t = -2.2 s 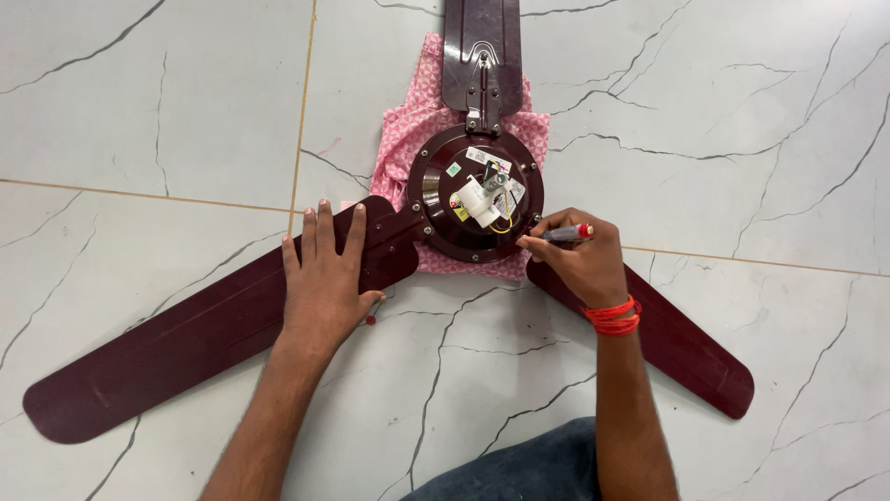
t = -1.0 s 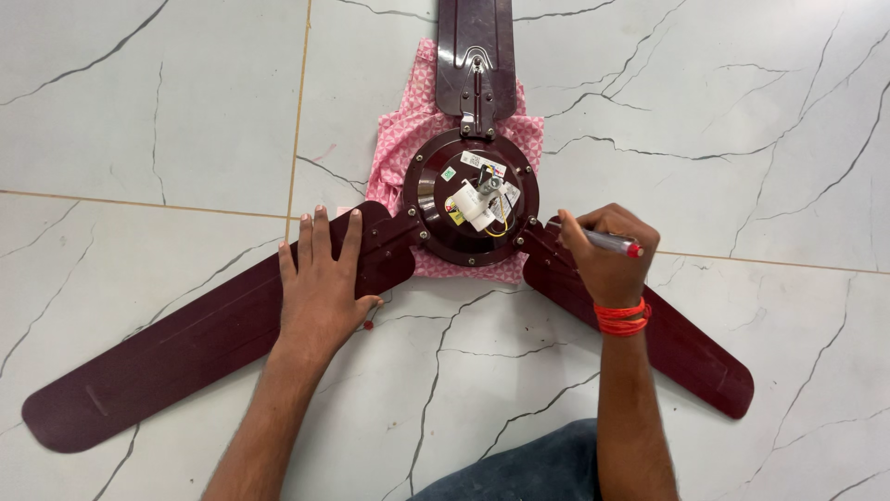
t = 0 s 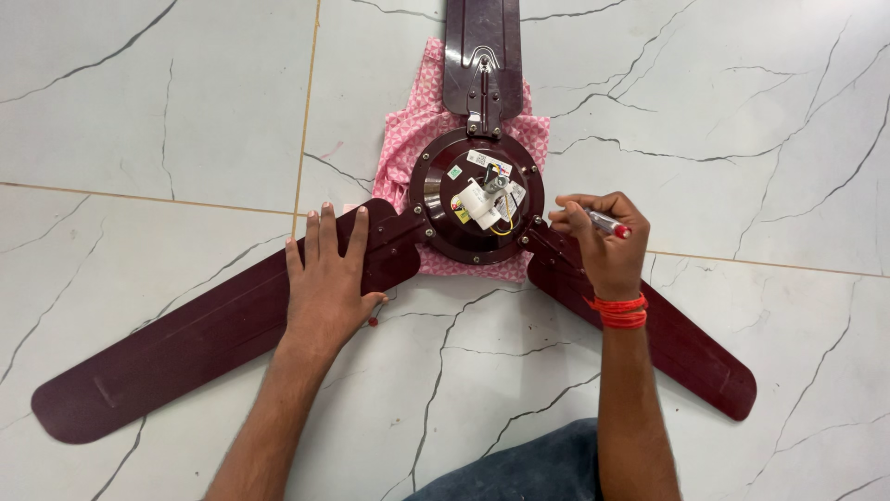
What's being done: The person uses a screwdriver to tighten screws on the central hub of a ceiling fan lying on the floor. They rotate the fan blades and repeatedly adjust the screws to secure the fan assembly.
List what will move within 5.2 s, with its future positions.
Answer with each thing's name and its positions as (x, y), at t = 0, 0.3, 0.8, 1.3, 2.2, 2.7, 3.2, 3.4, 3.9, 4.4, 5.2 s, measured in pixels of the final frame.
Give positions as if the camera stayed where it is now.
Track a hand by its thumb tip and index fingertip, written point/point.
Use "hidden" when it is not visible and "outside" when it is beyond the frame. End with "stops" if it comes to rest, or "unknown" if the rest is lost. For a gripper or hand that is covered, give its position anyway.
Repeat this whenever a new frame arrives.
screwdriver with clear handle and red cap: (598, 221) (606, 218) (597, 221) (584, 224) (584, 221) (581, 225) (585, 222) (586, 225) (589, 216) (582, 214) (577, 215)
right hand: (571, 206)/(578, 210) (581, 206)/(595, 217) (566, 215)/(581, 226) (556, 225)/(570, 229) (550, 203)/(553, 210) (550, 225)/(552, 216) (546, 215)/(572, 226) (543, 213)/(559, 221) (598, 206)/(587, 201) (583, 206)/(584, 196) (588, 209)/(585, 206)

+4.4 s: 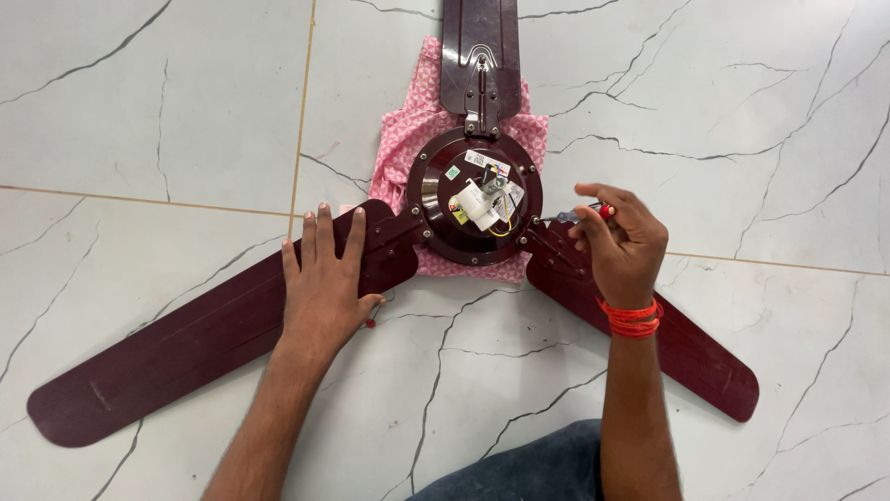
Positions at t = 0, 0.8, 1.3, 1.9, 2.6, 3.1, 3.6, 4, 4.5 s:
screwdriver with clear handle and red cap: (580, 214) (574, 215) (574, 226) (567, 223) (573, 222) (592, 203) (487, 241) (457, 251) (458, 247)
right hand: (581, 206)/(582, 196) (585, 209)/(583, 206) (579, 207)/(597, 238) (587, 215)/(570, 218) (593, 201)/(596, 209) (596, 204)/(600, 192) (487, 250)/(495, 228) (452, 260)/(456, 234) (451, 256)/(456, 232)

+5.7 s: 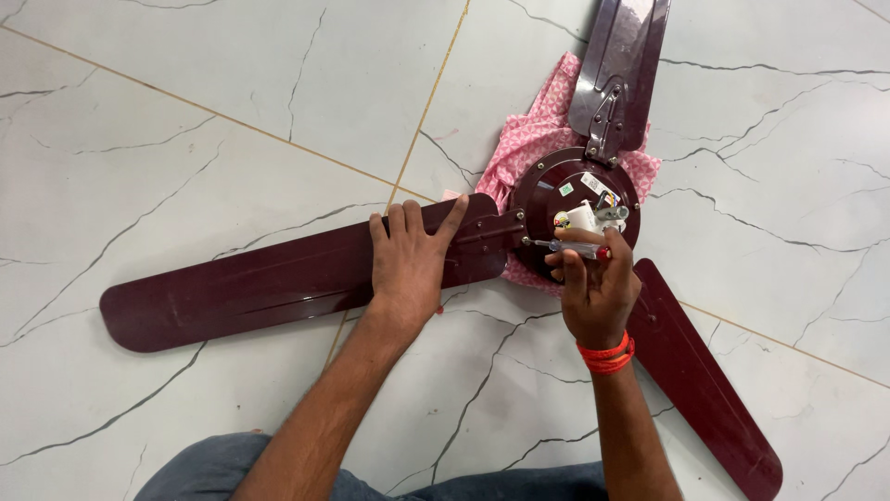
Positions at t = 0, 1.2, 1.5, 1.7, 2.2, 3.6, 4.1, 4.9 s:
left hand: (439, 306)/(462, 196) (423, 289)/(461, 197) (429, 298)/(461, 195) (431, 302)/(461, 196) (431, 304)/(461, 196) (430, 298)/(460, 196) (432, 302)/(460, 195) (422, 286)/(463, 194)
right hand: (568, 250)/(597, 222) (557, 245)/(578, 258) (556, 250)/(578, 253) (555, 252)/(576, 240) (538, 251)/(568, 257) (542, 246)/(561, 247) (546, 251)/(562, 239) (536, 243)/(566, 241)

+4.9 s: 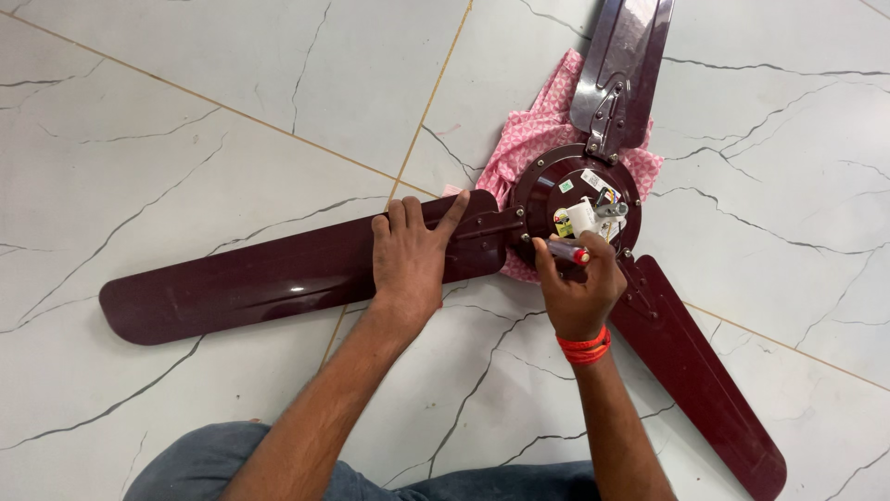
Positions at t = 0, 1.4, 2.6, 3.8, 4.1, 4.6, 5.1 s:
screwdriver with clear handle and red cap: (560, 250) (580, 246) (570, 221) (560, 222) (564, 228) (568, 217) (554, 215)
maroon three-blade ceiling fan: (576, 210) (576, 210) (576, 210) (584, 211) (583, 211) (589, 218) (593, 226)
left hand: (420, 282)/(465, 190) (423, 289)/(464, 188) (437, 283)/(467, 192) (437, 209)/(412, 227) (439, 211)/(413, 229) (444, 207)/(430, 210) (444, 209)/(430, 214)
right hand: (537, 240)/(566, 239) (574, 248)/(596, 237) (563, 225)/(585, 206) (552, 223)/(576, 211) (546, 220)/(578, 213) (574, 223)/(581, 205) (555, 205)/(590, 206)

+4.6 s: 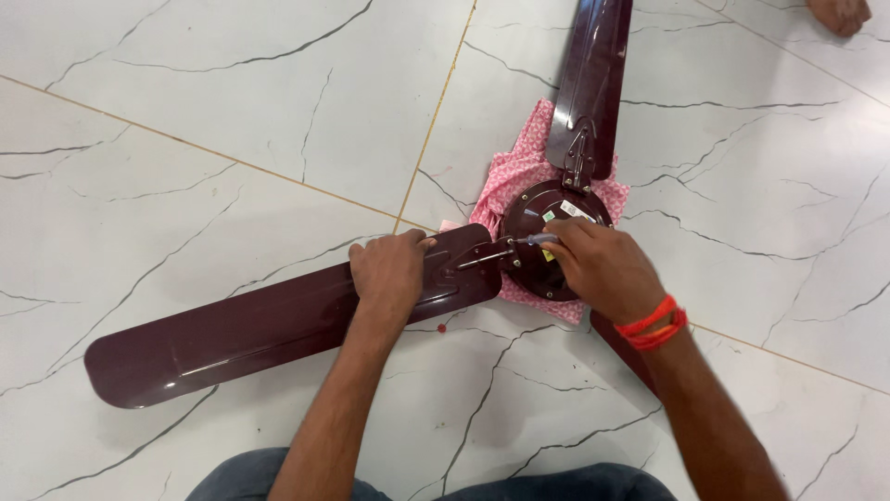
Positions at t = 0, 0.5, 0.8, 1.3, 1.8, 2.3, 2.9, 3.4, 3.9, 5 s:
screwdriver with clear handle and red cap: (540, 239) (528, 240) (523, 242) (526, 245) hidden hidden hidden (578, 256) (553, 266) (553, 276)
maroon three-blade ceiling fan: (558, 239) (562, 245) (562, 247) (569, 245) (572, 246) (575, 247) (577, 239) (564, 236) (553, 231) (565, 225)
right hand: (545, 244)/(549, 228) (527, 231)/(557, 229) (541, 244)/(533, 238) (541, 252)/(563, 249) (546, 252)/(553, 245) (537, 257)/(541, 250) (525, 236)/(534, 233) (588, 264)/(608, 246) (561, 270)/(577, 252) (544, 281)/(569, 278)

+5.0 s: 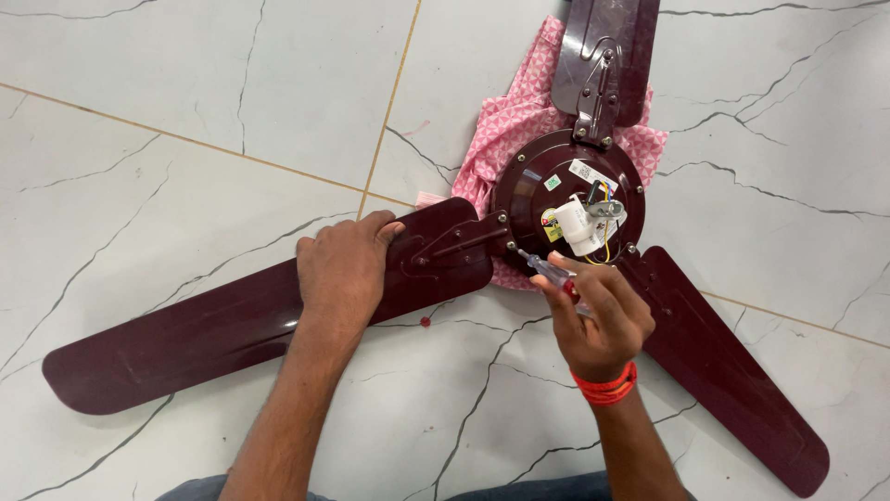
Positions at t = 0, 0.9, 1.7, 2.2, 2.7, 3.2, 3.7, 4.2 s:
screwdriver with clear handle and red cap: (549, 271) (547, 267) (544, 268) (539, 280) (756, 245) (633, 224) (624, 221) (727, 247)
left hand: (399, 228)/(384, 225) (401, 228)/(383, 215) (437, 316)/(443, 199) (429, 310)/(445, 202) (438, 306)/(459, 209) (435, 307)/(456, 210) stops
right hand: (538, 277)/(570, 276) (528, 265)/(565, 258) (532, 271)/(567, 258) (519, 276)/(562, 267) (740, 237)/(723, 245) (625, 231)/(628, 206) (620, 225)/(627, 208) (724, 237)/(721, 249)

